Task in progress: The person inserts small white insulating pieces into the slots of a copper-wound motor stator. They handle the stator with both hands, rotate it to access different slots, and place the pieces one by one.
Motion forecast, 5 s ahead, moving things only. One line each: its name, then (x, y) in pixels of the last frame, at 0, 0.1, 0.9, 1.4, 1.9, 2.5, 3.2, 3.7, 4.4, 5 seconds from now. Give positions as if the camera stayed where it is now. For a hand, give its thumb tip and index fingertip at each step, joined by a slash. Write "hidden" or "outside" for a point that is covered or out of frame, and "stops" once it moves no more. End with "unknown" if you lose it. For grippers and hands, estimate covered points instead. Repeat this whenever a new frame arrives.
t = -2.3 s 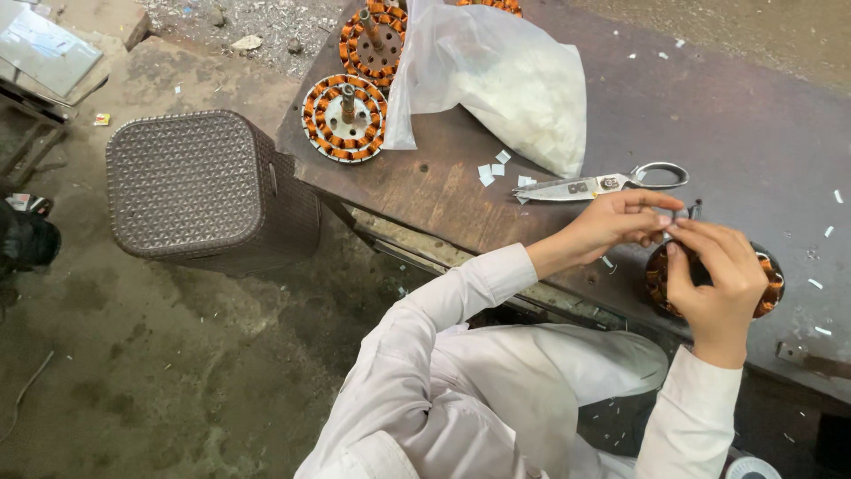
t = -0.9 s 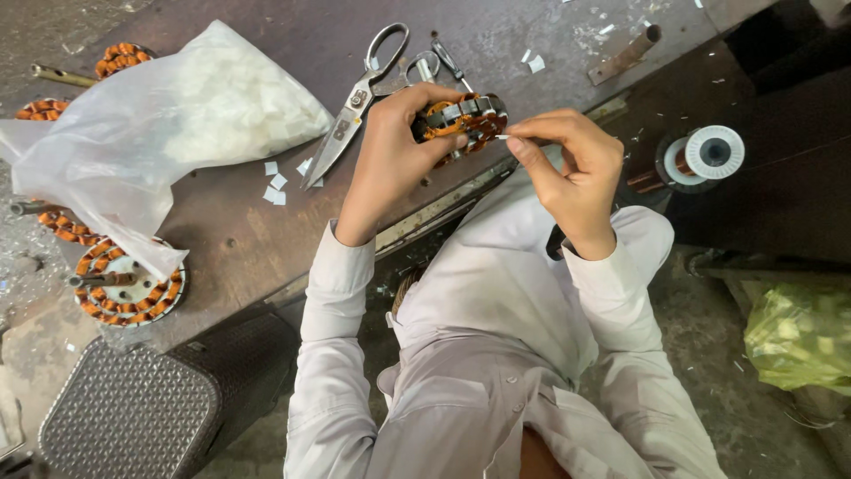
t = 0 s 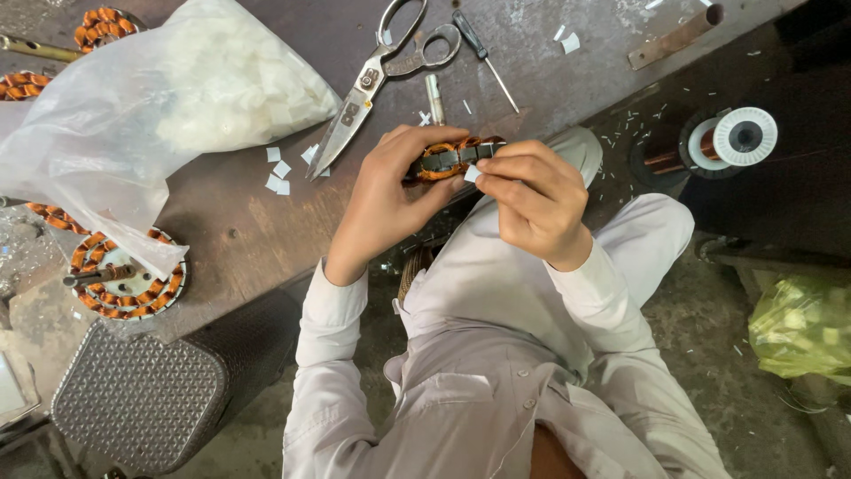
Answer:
copper-wound motor stator: (456, 157) (444, 162) (450, 153) (469, 151) (463, 166) (463, 183) (443, 202) (455, 192) (468, 191) (474, 183)
small white insulating piece: (472, 173) (470, 177) (470, 169) (481, 160) (475, 178) (471, 196) (451, 212) hidden hidden hidden
left hand: (459, 188)/(459, 138) (448, 195)/(452, 141) (458, 181)/(463, 139) (470, 177)/(472, 131) (467, 199)/(468, 141) (480, 207)/(460, 169) (469, 222)/(444, 191) (459, 205)/(445, 182) (464, 203)/(461, 181) (473, 194)/(470, 161)
right hand: (492, 176)/(485, 177) (495, 183)/(484, 181) (489, 185)/(478, 175) (481, 179)/(478, 162) (488, 195)/(477, 180) (491, 207)/(501, 156) (446, 239)/(470, 170) (436, 238)/(467, 165) (444, 236)/(473, 164) (445, 213)/(482, 148)

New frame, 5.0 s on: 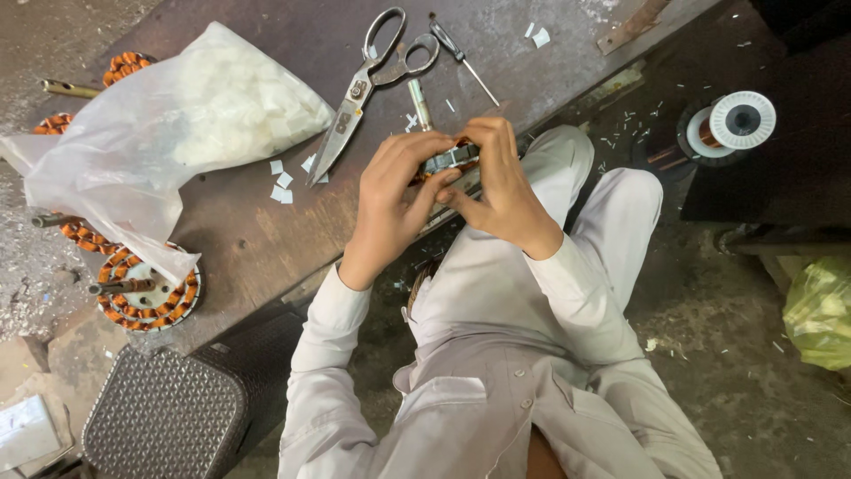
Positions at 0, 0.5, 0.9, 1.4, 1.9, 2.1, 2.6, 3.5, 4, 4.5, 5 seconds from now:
copper-wound motor stator: (447, 158) (455, 154) (448, 145) (452, 133) (435, 125) (427, 133) (403, 143) (432, 131) (464, 135) (463, 141) (468, 140)
small white insulating piece: (278, 193) (278, 193) (278, 193) (278, 193) (278, 193) (276, 196) (272, 204) (451, 119) (479, 149) stops
left hand: (453, 175)/(445, 140) (455, 173)/(450, 151) (453, 167)/(437, 112) (442, 147)/(438, 140) (387, 157)/(370, 141) (260, 198)/(249, 192) (284, 217)/(263, 200) (423, 125)/(389, 107) (466, 157)/(445, 152) (469, 165)/(451, 154) (471, 163)/(455, 153)
right hand: (431, 197)/(461, 133) (435, 201)/(463, 136) (439, 181)/(477, 121) (464, 143)/(470, 132) (446, 100)/(449, 90) (433, 96)/(436, 85) (397, 154)/(386, 135) (449, 122)/(451, 114) (500, 146)/(488, 143) (492, 157)/(482, 155) (492, 154)/(482, 155)

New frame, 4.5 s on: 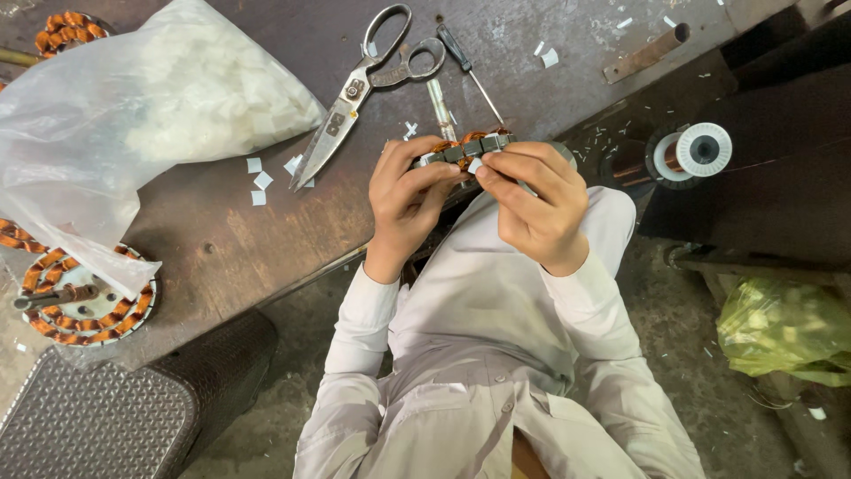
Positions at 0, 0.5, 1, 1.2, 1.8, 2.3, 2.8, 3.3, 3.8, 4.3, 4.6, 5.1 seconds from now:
copper-wound motor stator: (463, 150) (469, 150) (472, 148) (470, 151) (474, 151) (477, 164) (476, 153) (479, 191) (477, 185) (456, 173) (431, 205) (385, 285)
small white insulating piece: (475, 165) (475, 162) (483, 156) (485, 158) (486, 157) (488, 169) (486, 190) (485, 210) (488, 217) hidden hidden hidden
left hand: (465, 175)/(451, 164) (468, 173)/(456, 163) (469, 172)/(466, 162) (469, 174)/(467, 162) (466, 176)/(461, 169) (484, 175)/(465, 148) (498, 174)/(471, 144) (501, 213)/(468, 185) (507, 226)/(476, 195) (457, 195)/(432, 156) (387, 205)/(388, 174) (355, 253)/(363, 231)
right hand: (493, 170)/(485, 168) (492, 167)/(485, 168) (494, 174)/(485, 164) (505, 162)/(491, 157) (489, 168)/(479, 159) (498, 171)/(490, 174) (510, 165)/(497, 161) (470, 232)/(495, 162) (485, 245)/(501, 181) (457, 198)/(473, 126) (443, 234)/(445, 176) (402, 328)/(387, 290)

